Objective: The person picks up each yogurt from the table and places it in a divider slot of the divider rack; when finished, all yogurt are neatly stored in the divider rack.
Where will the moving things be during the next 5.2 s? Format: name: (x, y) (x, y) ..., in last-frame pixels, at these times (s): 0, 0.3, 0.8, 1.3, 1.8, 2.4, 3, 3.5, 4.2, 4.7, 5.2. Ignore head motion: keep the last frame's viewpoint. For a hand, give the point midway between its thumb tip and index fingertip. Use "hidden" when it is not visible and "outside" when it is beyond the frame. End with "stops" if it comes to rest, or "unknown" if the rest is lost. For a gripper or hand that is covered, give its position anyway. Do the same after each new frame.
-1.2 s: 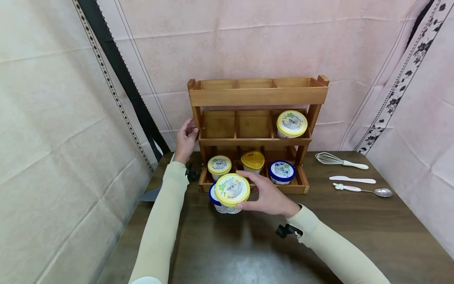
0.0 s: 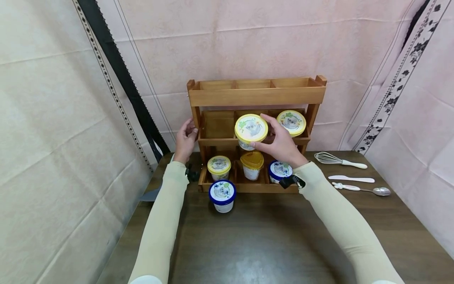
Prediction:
yogurt cup with yellow lid: (250, 131) (252, 122) (251, 120) (251, 124) stops
right hand: (254, 129) (256, 120) (253, 118) (253, 124) (255, 125) (259, 131) (255, 151) (236, 170) (221, 186) stops

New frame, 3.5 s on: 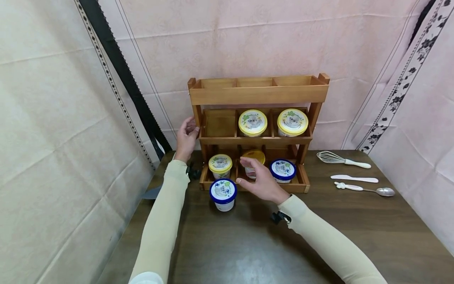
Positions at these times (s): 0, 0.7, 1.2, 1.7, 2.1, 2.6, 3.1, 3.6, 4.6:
yogurt cup with blue lid: (223, 194) (223, 195) (222, 195) (223, 191) (221, 182) (221, 166) (218, 149) (216, 134) (215, 122)
right hand: (237, 169) (222, 185) (221, 190) (223, 188) (223, 179) (222, 162) (220, 145) (217, 131) (215, 120)

